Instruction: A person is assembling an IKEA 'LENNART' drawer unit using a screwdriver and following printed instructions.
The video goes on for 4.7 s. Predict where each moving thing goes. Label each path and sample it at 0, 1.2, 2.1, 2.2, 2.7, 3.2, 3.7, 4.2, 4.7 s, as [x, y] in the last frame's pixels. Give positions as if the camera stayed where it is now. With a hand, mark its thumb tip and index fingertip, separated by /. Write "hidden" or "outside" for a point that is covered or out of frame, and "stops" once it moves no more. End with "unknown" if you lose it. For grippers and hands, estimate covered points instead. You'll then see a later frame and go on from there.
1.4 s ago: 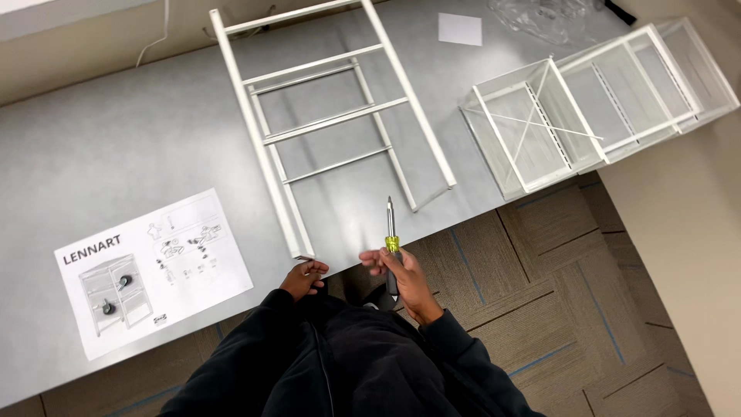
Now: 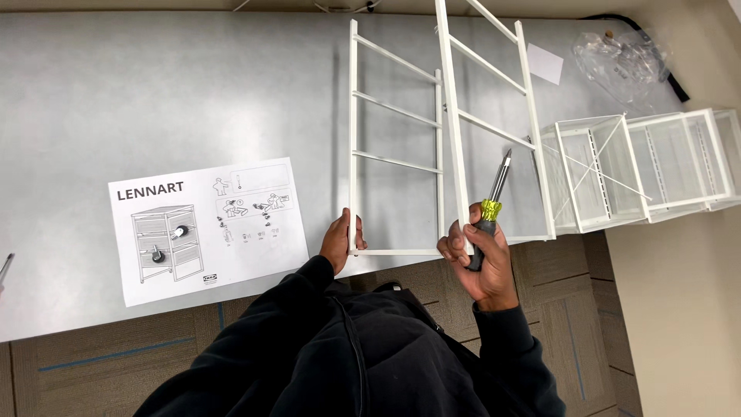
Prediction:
white metal drawer unit frame: [446, 133] [474, 154] [475, 136] [473, 137] [490, 133] [486, 138] [508, 155] [417, 152] [407, 133]
yellow and black screwdriver: [490, 211] [600, 231] [611, 201] [554, 198] [465, 191] [613, 187] [647, 210] [505, 211] hidden
left hand: [347, 209]/[362, 226] [395, 204]/[400, 224] [420, 192]/[427, 206] [416, 193]/[425, 205] [375, 219]/[372, 221] [377, 214]/[388, 232] [460, 217]/[453, 228] [558, 258]/[529, 226] [558, 227]/[523, 204]
right hand: [465, 229]/[476, 219] [576, 247]/[567, 211] [587, 201]/[586, 200] [540, 201]/[539, 190] [446, 201]/[450, 213] [577, 199]/[585, 206] [601, 229]/[624, 223] [492, 222]/[499, 221] [452, 218]/[458, 215]

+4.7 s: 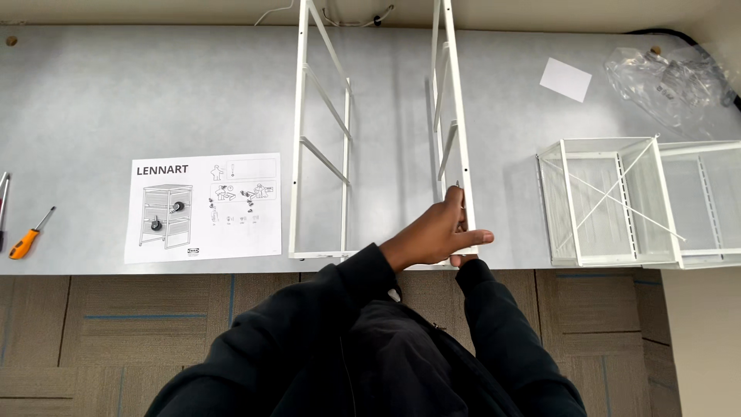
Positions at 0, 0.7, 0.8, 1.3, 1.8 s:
white metal drawer unit frame: [382, 139] [421, 136] stops
yellow and black screwdriver: hidden hidden hidden [378, 253] [322, 241]
left hand: [491, 240]/[467, 214] [521, 213]/[501, 198] [518, 215]/[493, 193] [365, 256]/[361, 263] [330, 245]/[323, 239]
right hand: [434, 232]/[443, 230] [427, 253]/[430, 249] [420, 254]/[423, 251] [370, 259]/[369, 255] [334, 260]/[332, 253]

